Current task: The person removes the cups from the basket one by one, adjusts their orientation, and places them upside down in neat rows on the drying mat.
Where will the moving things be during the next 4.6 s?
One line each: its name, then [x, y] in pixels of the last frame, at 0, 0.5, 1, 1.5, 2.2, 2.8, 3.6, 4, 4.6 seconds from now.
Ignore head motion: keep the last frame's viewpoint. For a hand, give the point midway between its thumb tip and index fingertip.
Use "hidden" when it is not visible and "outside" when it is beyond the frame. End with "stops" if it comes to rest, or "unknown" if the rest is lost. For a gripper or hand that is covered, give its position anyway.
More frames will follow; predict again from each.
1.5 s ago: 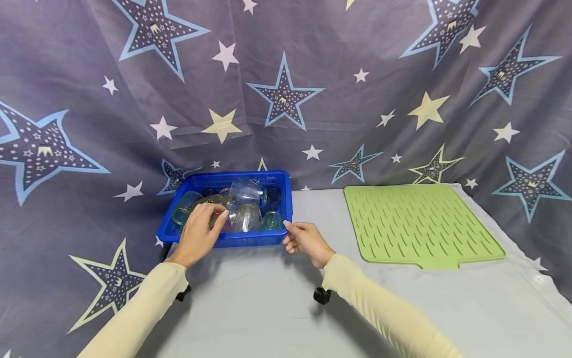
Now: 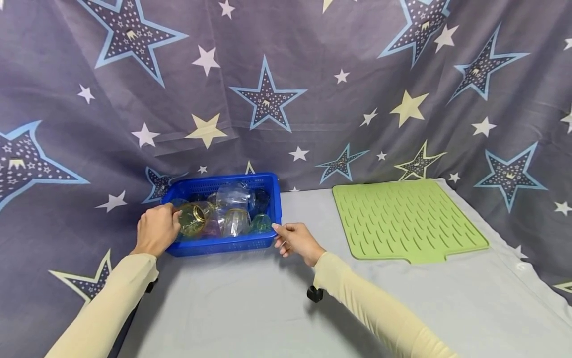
amber translucent cup: [195, 216] [189, 211] [203, 206] [232, 210] [275, 215] [306, 212] [349, 198] [373, 194] [401, 187]
left hand: [171, 214] [165, 210] [180, 209] [212, 210] [255, 214] [271, 230] stops
right hand: [267, 232] [267, 232] [271, 233] [279, 221] [282, 209] [312, 205] [352, 190] [376, 184] [403, 181]

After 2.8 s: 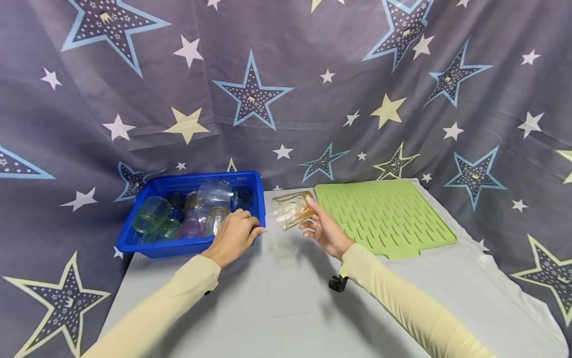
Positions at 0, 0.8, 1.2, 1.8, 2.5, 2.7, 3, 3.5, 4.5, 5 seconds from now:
amber translucent cup: [293, 210] [334, 197] [356, 192] [381, 186] [401, 183] [405, 183] [409, 186] [405, 188] stops
right hand: [297, 204] [336, 188] [358, 183] [382, 180] [403, 175] [408, 176] [412, 179] [411, 181] [407, 181] [406, 187]

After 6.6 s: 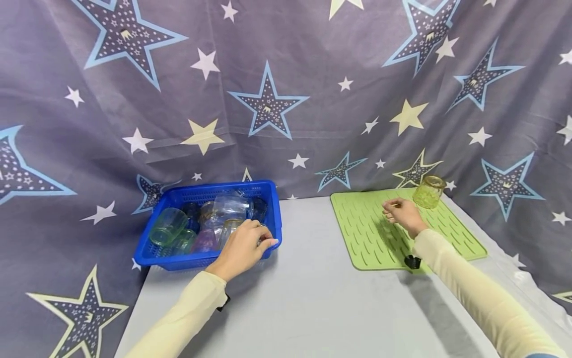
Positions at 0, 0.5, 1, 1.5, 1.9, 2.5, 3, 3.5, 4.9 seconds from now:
green translucent cup: [169, 227] [169, 227] [169, 227] [169, 227] [169, 227] [169, 230] [165, 232] [173, 228] [212, 218]
left hand: [268, 240] [247, 220] [230, 216] [209, 209] [176, 206] [169, 213] [165, 213] [156, 212] [187, 219]
right hand: [375, 202] [329, 219] [287, 236] [266, 244] stops

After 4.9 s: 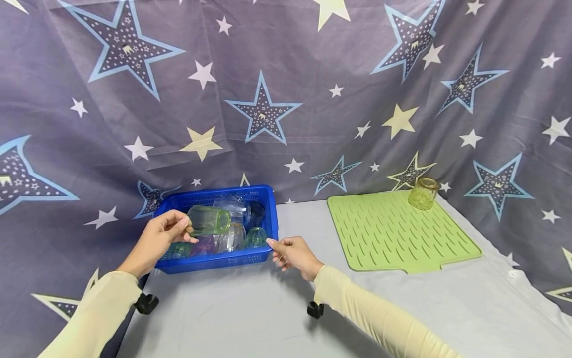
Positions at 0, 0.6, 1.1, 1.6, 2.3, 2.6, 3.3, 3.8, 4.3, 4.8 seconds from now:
green translucent cup: [209, 221] [234, 227] [250, 230] [262, 230] [280, 227] [291, 224] [318, 216] [348, 209] [380, 205] [407, 207]
left hand: [185, 222] [210, 226] [227, 229] [240, 231] [260, 245] [264, 247] stops
right hand: [263, 248] [264, 248] [270, 237] [264, 229] [279, 220] [287, 217] [312, 208] [343, 203] [374, 198] [403, 199]

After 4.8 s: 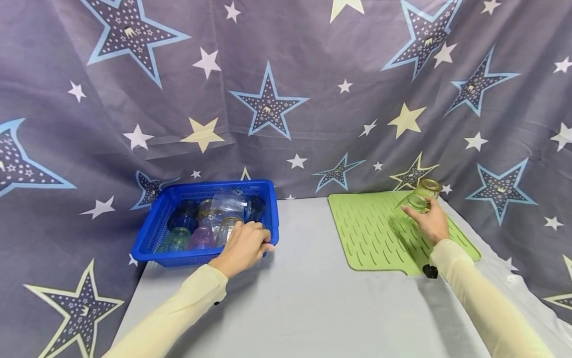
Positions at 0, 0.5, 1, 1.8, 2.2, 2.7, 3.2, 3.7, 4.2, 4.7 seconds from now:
green translucent cup: [410, 208] [429, 212] [442, 215] stops
left hand: [265, 245] [265, 246] [265, 246] [265, 246] [265, 246] [265, 246] [265, 245] [265, 244] [257, 245] [247, 238]
right hand: [406, 200] [425, 204] [440, 207] [444, 208] [442, 209] [440, 217] [447, 225] [429, 226] [390, 221] [351, 221]

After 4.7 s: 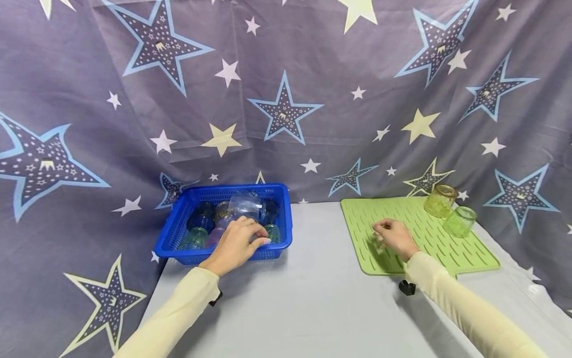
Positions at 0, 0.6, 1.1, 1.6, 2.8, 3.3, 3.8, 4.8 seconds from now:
clear cup: [247, 207] [247, 207] [247, 207] [247, 207] [248, 206] [246, 205] [248, 199] [273, 211]
left hand: [262, 238] [246, 226] [227, 219] [203, 215] [229, 209] [226, 207] [227, 202] [250, 215]
right hand: [364, 224] [314, 238] [283, 240] [279, 244] [279, 244] [279, 245] [279, 244] [281, 220]

